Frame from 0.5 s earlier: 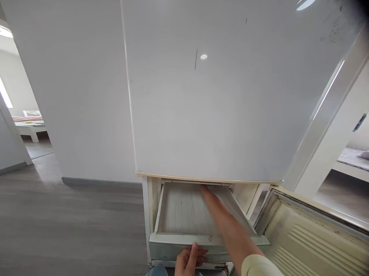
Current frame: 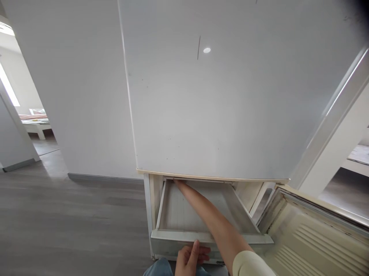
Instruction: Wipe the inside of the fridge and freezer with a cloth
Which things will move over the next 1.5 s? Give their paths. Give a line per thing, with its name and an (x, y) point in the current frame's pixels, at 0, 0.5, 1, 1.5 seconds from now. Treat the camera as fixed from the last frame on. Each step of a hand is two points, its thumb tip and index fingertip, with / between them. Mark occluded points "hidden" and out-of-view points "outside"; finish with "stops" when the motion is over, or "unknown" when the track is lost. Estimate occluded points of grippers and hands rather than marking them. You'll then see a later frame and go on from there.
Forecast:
light grey cleaning cloth: hidden (169, 197) (168, 216) (214, 195)

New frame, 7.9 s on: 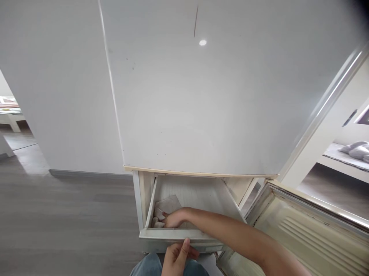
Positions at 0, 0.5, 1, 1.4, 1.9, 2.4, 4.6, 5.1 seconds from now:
light grey cleaning cloth: (165, 209) (206, 216) (194, 224) (154, 222) (200, 220) (197, 221) (215, 228) (164, 228)
left hand: (188, 236)/(199, 253) (187, 232)/(200, 251) (187, 236)/(200, 253) (189, 237)/(198, 254) (188, 235)/(198, 252) (190, 237)/(198, 250) (191, 257)/(193, 242) unknown
right hand: (164, 235)/(159, 235) (211, 234)/(215, 238) (198, 233)/(200, 243) (156, 227)/(157, 241) (202, 220)/(200, 233) (198, 226)/(200, 239) (197, 242)/(202, 222) (158, 233)/(152, 220)

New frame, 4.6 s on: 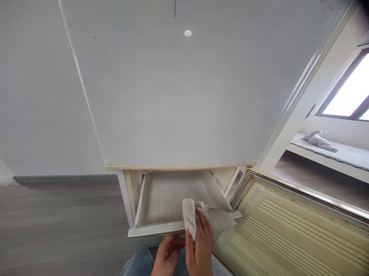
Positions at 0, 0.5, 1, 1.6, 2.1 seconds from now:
light grey cleaning cloth: (203, 217) (153, 225) (202, 221) (221, 245) (216, 245)
translucent white freezer drawer: (180, 209) (179, 207) (178, 205) (179, 195) (178, 185)
right hand: (187, 232)/(191, 213) (147, 231)/(140, 219) (226, 206)/(207, 205) (242, 243)/(235, 236) (238, 239)/(226, 233)

